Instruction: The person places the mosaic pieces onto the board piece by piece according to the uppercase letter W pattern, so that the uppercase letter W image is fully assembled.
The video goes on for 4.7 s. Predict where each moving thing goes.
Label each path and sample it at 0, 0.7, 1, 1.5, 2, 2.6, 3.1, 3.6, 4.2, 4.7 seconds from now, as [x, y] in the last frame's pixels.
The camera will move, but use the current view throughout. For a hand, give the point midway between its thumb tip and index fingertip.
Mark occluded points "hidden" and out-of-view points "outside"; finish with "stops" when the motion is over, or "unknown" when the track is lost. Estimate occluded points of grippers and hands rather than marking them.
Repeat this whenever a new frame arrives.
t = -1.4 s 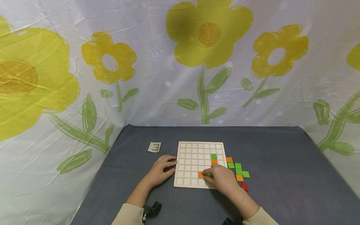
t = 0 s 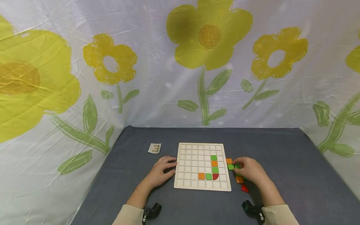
green square tile: [231, 167] [231, 167] [227, 166] [213, 161] [203, 167] [202, 170] stops
right hand: [227, 167] [228, 167] [225, 167] [211, 162] [202, 167] [200, 169] [198, 170] [197, 169] [205, 160] [220, 154]

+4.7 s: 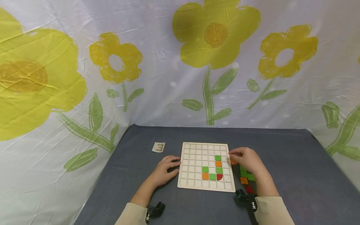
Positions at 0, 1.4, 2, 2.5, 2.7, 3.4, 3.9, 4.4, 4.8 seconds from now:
orange square tile: [234, 162] [232, 157] [217, 157] [206, 165] stops
right hand: [224, 155] [228, 158] [214, 158] [204, 164] [204, 164] [202, 165] [202, 164] [202, 164] [208, 160]

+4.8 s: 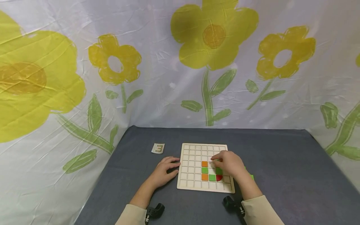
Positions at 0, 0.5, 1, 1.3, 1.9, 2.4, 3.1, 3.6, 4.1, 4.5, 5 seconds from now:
green square tile: [242, 168] [242, 168] [242, 168] [242, 165] [236, 161] [218, 160] [199, 175] stops
right hand: [207, 161] [225, 156] [237, 166] [237, 164] [232, 161] [215, 161] [196, 175] [193, 177] [194, 176] [205, 177] [236, 187]

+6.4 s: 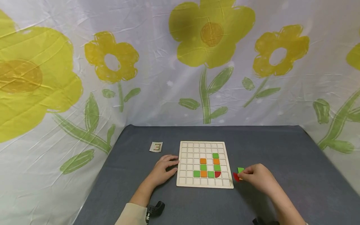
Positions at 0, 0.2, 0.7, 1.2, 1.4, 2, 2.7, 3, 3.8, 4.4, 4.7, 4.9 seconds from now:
red quarter-circle tile: [237, 178] [226, 174] [204, 172] [189, 173] stops
right hand: [234, 177] [224, 173] [202, 171] [189, 171] [188, 172] [187, 173] [197, 170] [208, 167] [234, 165] stops

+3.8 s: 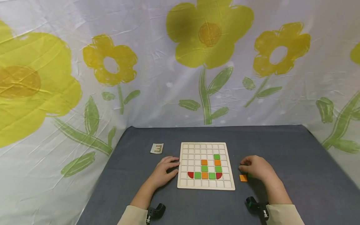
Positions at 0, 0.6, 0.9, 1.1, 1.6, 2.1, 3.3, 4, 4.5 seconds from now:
green square tile: [243, 171] [243, 168] [242, 167] [241, 167] [231, 163] [214, 162] [191, 168] stops
right hand: [235, 166] [240, 167] [239, 167] [238, 167] [228, 164] [211, 163] [188, 168] [188, 167] [199, 165]

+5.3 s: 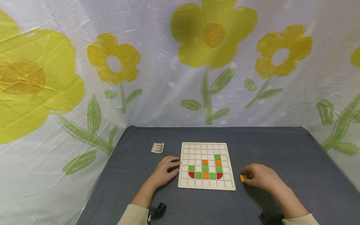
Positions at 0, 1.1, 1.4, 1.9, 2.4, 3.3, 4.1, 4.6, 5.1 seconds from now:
orange square tile: [244, 178] [238, 174] [227, 169] [206, 163] [194, 163] stops
right hand: [236, 177] [234, 175] [225, 170] [205, 163] [190, 163] [187, 163] [204, 159] [229, 167] unknown

